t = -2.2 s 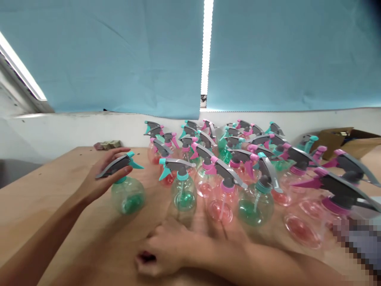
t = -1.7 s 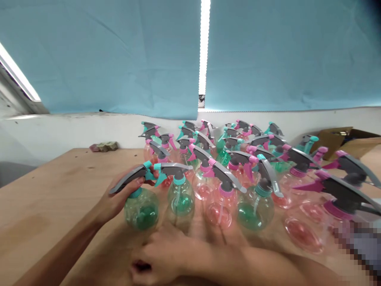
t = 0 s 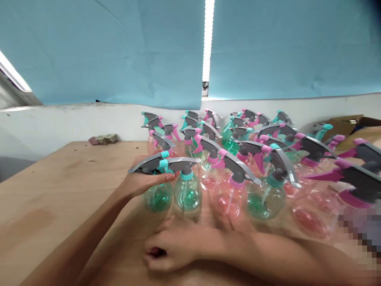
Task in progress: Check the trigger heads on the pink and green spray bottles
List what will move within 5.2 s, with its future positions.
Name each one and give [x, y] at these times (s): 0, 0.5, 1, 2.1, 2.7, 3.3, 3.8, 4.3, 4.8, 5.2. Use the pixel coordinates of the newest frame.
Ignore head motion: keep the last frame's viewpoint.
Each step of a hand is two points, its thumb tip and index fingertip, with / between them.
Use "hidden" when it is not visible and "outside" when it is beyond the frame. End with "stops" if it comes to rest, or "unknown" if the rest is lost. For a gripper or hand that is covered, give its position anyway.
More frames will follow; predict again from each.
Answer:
left hand: [175, 177]/[169, 174] [167, 172]/[156, 176] unknown

